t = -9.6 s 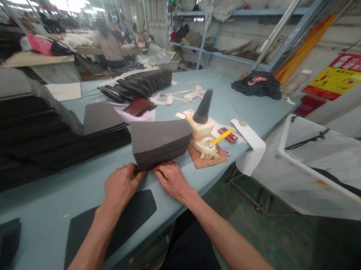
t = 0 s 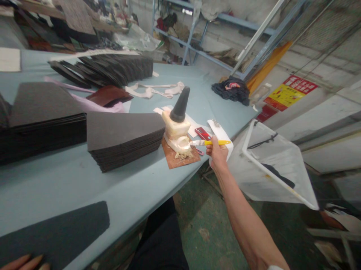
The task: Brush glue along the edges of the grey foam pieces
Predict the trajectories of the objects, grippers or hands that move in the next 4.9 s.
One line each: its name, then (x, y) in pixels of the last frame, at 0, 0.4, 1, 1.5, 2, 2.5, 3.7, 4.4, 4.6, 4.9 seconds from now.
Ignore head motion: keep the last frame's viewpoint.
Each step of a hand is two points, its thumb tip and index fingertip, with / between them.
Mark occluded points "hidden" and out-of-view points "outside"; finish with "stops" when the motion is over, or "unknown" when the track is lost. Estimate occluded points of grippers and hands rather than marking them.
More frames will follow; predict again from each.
yellow-handled glue brush: (210, 143) (212, 142) (217, 145) (186, 127) (164, 126) (158, 128) (109, 88) (92, 86) stops
right hand: (213, 132)/(210, 143) (213, 131)/(212, 142) (218, 133)/(217, 144) (190, 116)/(188, 126) (164, 113)/(162, 123) (159, 117)/(163, 125) (92, 64)/(113, 88) (64, 64)/(90, 84) (63, 66)/(90, 85) (65, 67)/(90, 86)

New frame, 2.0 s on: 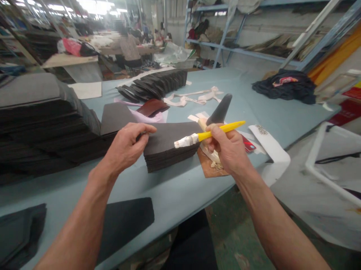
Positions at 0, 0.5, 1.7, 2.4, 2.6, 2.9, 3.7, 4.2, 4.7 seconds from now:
yellow-handled glue brush: (209, 135) (201, 136) (159, 102) (146, 102) (146, 103) (146, 102) (156, 101) (168, 100) (177, 99)
left hand: (148, 135)/(155, 134) (148, 139)/(159, 140) (164, 149)/(163, 140) (160, 149)/(163, 140) (161, 150)/(163, 140) (160, 150)/(163, 140) (162, 154)/(163, 140) (162, 151)/(163, 138) (163, 155)/(164, 139)
right hand: (212, 123)/(205, 131) (203, 126)/(204, 133) (150, 85)/(161, 102) (132, 88)/(145, 100) (131, 90)/(145, 101) (132, 90)/(145, 101) (141, 93)/(154, 102) (154, 93)/(168, 99) (164, 94)/(177, 99)

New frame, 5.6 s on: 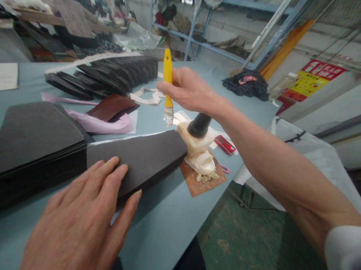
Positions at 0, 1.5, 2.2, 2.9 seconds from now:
yellow-handled glue brush: (169, 88) (170, 92) (113, 92) (151, 97)
right hand: (154, 86)/(175, 94) (158, 92)/(172, 99) (84, 90)/(113, 102) (137, 96)/(158, 107)

